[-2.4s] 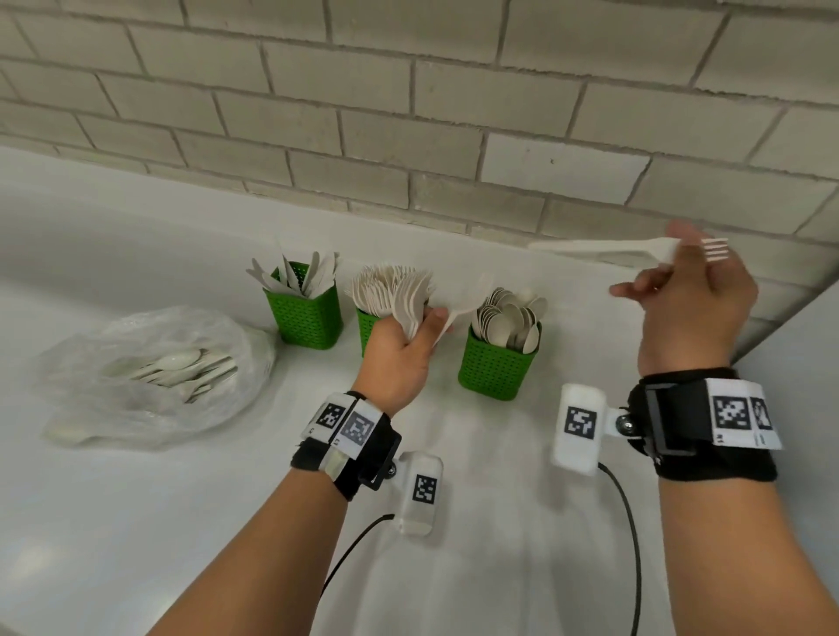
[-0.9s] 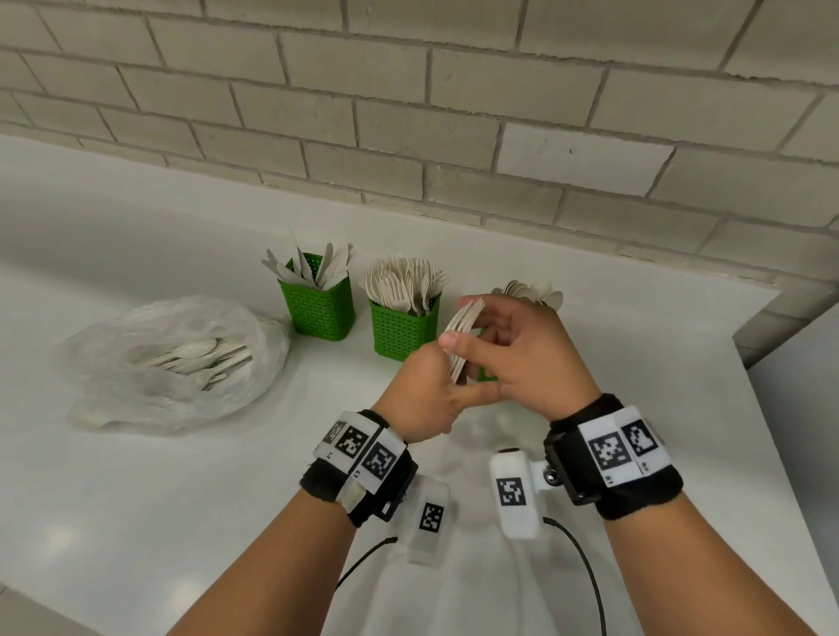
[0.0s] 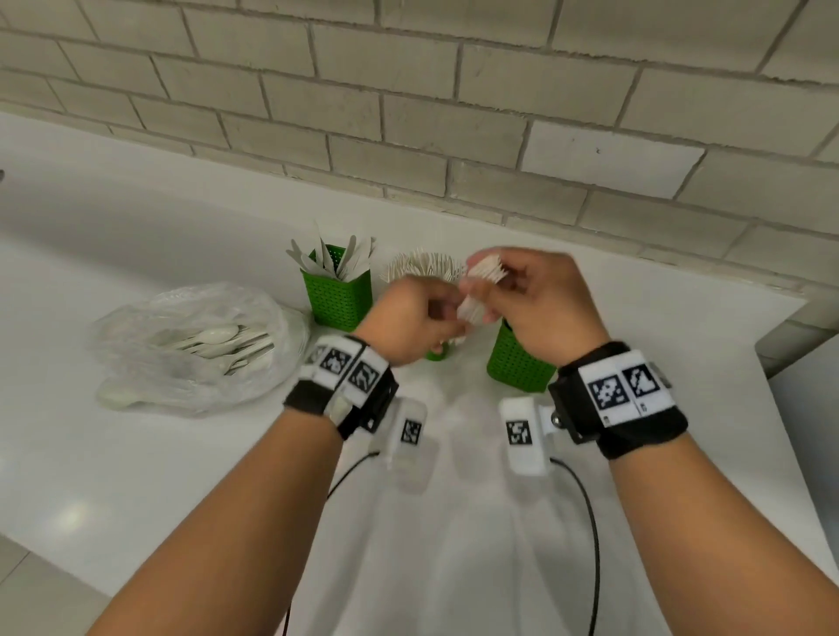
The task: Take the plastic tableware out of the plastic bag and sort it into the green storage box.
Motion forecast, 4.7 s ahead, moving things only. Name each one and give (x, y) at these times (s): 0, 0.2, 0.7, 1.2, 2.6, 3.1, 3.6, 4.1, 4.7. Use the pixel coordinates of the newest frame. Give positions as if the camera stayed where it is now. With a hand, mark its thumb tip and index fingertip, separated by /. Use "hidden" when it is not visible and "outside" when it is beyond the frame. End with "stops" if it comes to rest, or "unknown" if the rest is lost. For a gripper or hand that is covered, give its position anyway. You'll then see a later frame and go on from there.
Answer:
bunch of white plastic forks: (477, 291) (490, 244) (454, 246) (433, 272) hidden hidden hidden hidden hidden
bunch of mixed white plastic cutlery: hidden hidden hidden hidden hidden (173, 367) (171, 273) (201, 301) (198, 309)
left hand: (468, 323)/(459, 317) (448, 270)/(456, 243) (440, 291)/(437, 273) (443, 295)/(430, 269) (152, 329)/(136, 333) (107, 351)/(122, 335) (121, 347)/(137, 327) (183, 351)/(162, 281) (187, 328)/(188, 298)
right hand: (463, 277)/(466, 262) (469, 224)/(474, 214) (441, 229)/(440, 220) (446, 276)/(432, 262) (179, 385)/(175, 345) (167, 378)/(183, 363) (139, 265)/(161, 244) (176, 313)/(189, 289) (200, 335)/(220, 315)

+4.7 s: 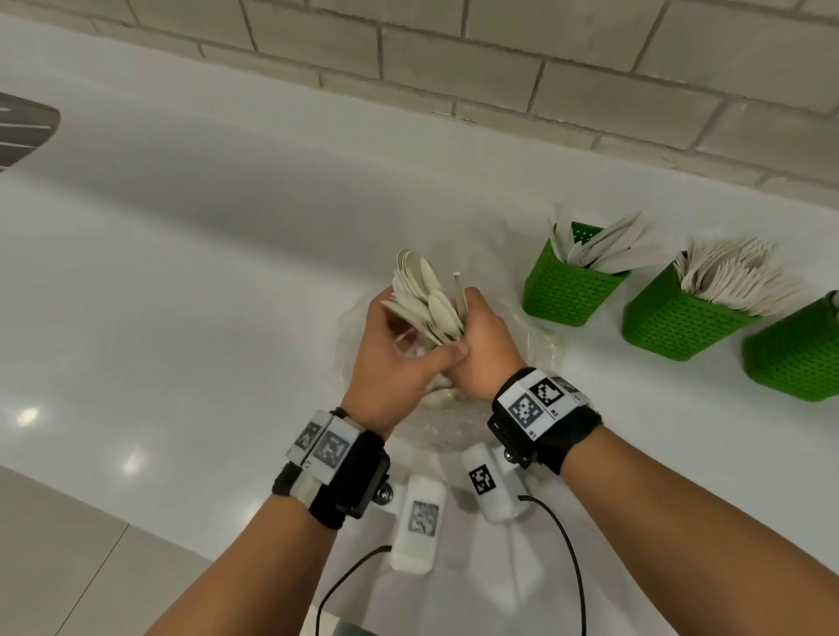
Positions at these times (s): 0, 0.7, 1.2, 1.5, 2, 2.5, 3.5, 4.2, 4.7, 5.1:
bunch of mixed white plastic cutlery: (433, 312) (563, 285) (707, 396) (721, 392) (757, 409) (746, 415) (725, 409) (694, 397) (687, 392) (698, 392)
left hand: (464, 348)/(415, 298) (631, 324)/(580, 263) (742, 435)/(739, 407) (758, 409)/(758, 396) (804, 433)/(807, 403) (794, 446)/(804, 418) (785, 437)/(783, 425) (761, 406)/(752, 394) (746, 391)/(749, 380) (769, 399)/(757, 377)
right hand: (428, 342)/(443, 314) (517, 337)/(522, 289) (662, 469)/(668, 423) (736, 464)/(739, 456) outside outside (801, 363)/(807, 397) outside (816, 345)/(827, 377) (794, 351)/(784, 359)

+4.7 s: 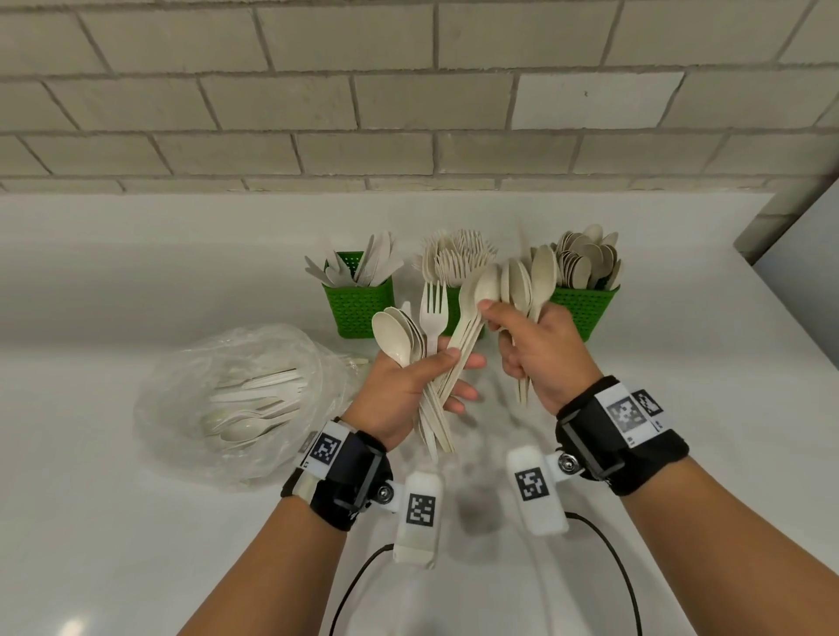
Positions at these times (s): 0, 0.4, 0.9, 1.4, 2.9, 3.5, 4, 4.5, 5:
bunch of mixed white plastic cutlery: (419, 365) (428, 362) (435, 364) (427, 367) (414, 340) (420, 339) (460, 354) (468, 364) (456, 343)
handful of white plastic spoons: (524, 312) (507, 313) (510, 312) (501, 314) (495, 331) (520, 330) hidden hidden hidden
white plastic knife: hidden hidden hidden hidden hidden (540, 286) (473, 318) (498, 338) (509, 310)
left hand: (455, 350)/(466, 340) (468, 351)/(474, 337) (476, 363)/(483, 373) (469, 374)/(487, 376) (434, 319)/(454, 352) (458, 323)/(468, 343) (484, 381)/(477, 361) (489, 369)/(485, 351) (478, 347)/(468, 311)
right hand: (483, 300)/(492, 322) (475, 309)/(467, 317) (458, 318)/(473, 332) (453, 336)/(469, 347) (460, 349)/(466, 362) (480, 325)/(468, 338) (440, 378)/(433, 359) (445, 384)/(457, 356) (444, 378)/(443, 353)

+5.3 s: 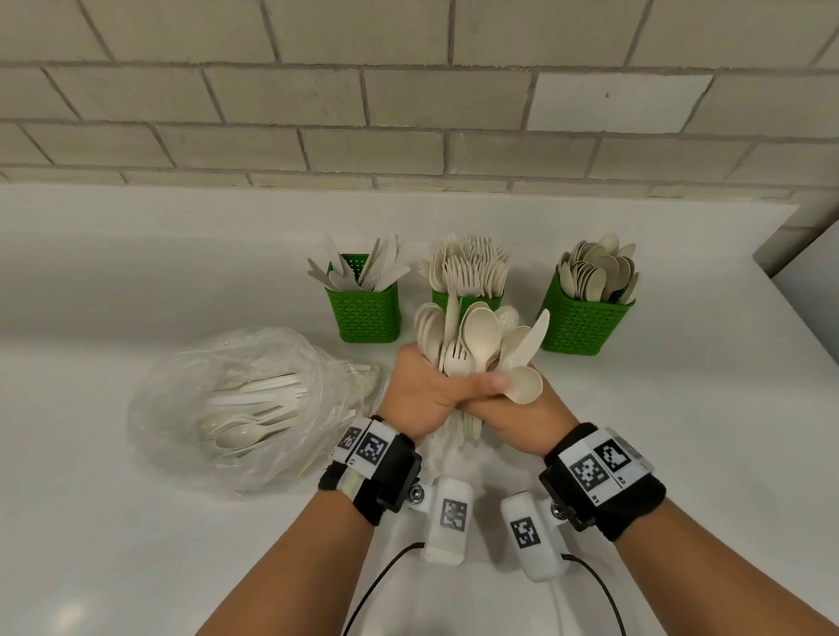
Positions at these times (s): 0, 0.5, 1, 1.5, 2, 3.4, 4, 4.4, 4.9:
bunch of mixed white plastic cutlery: (472, 359) (476, 374) (467, 361) (452, 348) (468, 345) (284, 332) (288, 330) (335, 328) (377, 336)
white plastic knife: (528, 344) (528, 350) (512, 356) (496, 338) (533, 313) hidden hidden hidden hidden
left hand: (503, 375)/(492, 337) (504, 431)/(500, 389) (485, 385)/(478, 364) (469, 360)/(462, 345) (447, 350)/(460, 326) (329, 325)/(331, 313) (334, 330)/(343, 313) (377, 335)/(384, 324) (422, 339)/(435, 339)
right hand: (449, 386)/(444, 371) (443, 418)/(447, 388) (458, 406)/(454, 382) (498, 335)/(489, 325) (520, 303)/(503, 309) (368, 175)/(374, 219) (354, 238)/(353, 224) (366, 271)/(377, 289) (419, 315)/(404, 291)

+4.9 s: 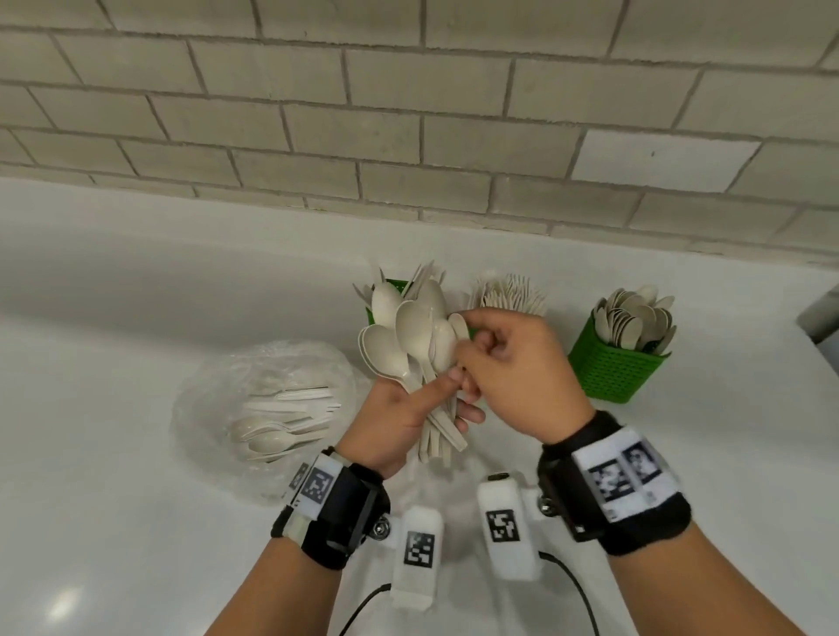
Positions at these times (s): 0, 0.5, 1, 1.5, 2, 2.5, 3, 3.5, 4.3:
bunch of mixed white plastic cutlery: (417, 361) (426, 372) (421, 380) (401, 374) (430, 372) (439, 367) (468, 348) (486, 364) (472, 359)
small stack of white plastic spoons: hidden hidden (478, 388) (478, 358) (489, 366) (681, 305) hidden hidden hidden
small stack of white plastic spoons: hidden hidden hidden hidden hidden hidden hidden (547, 335) (516, 362)
white plastic fork: hidden hidden (440, 370) (417, 370) (438, 374) (457, 378) (487, 362) (506, 377) hidden
left hand: (460, 368)/(471, 370) (473, 391)/(487, 372) (458, 429)/(495, 419) (447, 366)/(455, 361) (463, 391)/(472, 388) (492, 376)/(495, 372) (516, 363)/(531, 359) (536, 384)/(555, 378) (522, 391)/(513, 384)
right hand: (458, 345)/(446, 320) (449, 377)/(472, 351) (471, 340)/(467, 339) (488, 311)/(487, 332) (479, 327)/(479, 351) (690, 276)/(681, 268) (654, 316)/(659, 282) (560, 309)/(552, 326) (534, 308)/(527, 301)

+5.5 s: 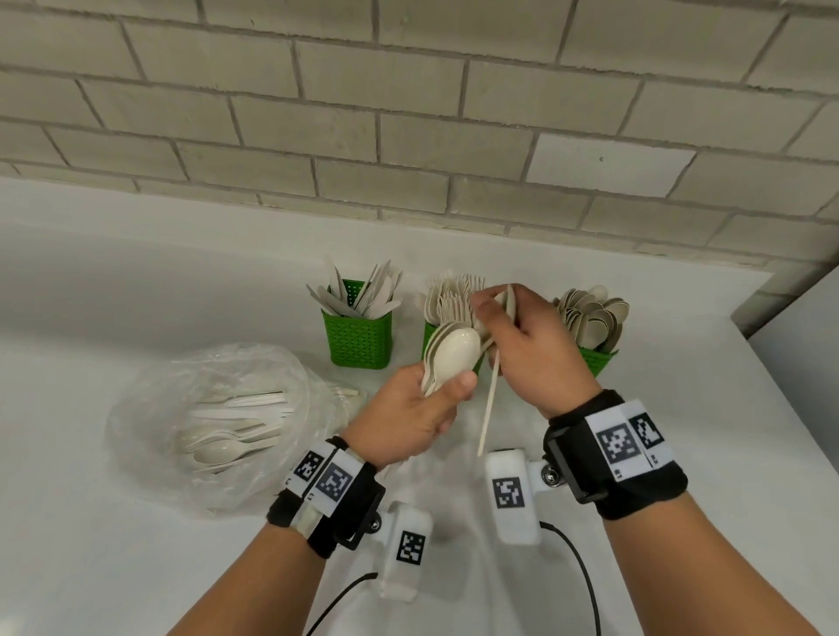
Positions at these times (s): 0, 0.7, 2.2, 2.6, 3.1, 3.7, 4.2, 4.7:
bunch of mixed white plastic cutlery: (446, 367) (460, 361) (450, 353) (436, 367) (396, 366) (413, 349) (394, 336) (432, 339)
small stack of white plastic spoons: (497, 361) (499, 353) (592, 319) hidden hidden hidden hidden hidden
white plastic fork: hidden hidden (467, 352) (476, 372) (490, 295) hidden hidden hidden
left hand: (475, 367)/(464, 399) (494, 376)/(495, 395) (476, 323)/(510, 340) (458, 341)/(493, 370) (417, 339)/(449, 361) (419, 324)/(439, 339) (409, 326)/(424, 348) (455, 353)/(438, 354)
right hand: (482, 293)/(474, 303) (504, 307)/(498, 304) (578, 312)/(575, 296) (503, 321)/(504, 314) (510, 266)/(499, 263) (427, 313)/(433, 301) (455, 300)/(454, 309) (419, 326)/(440, 332)

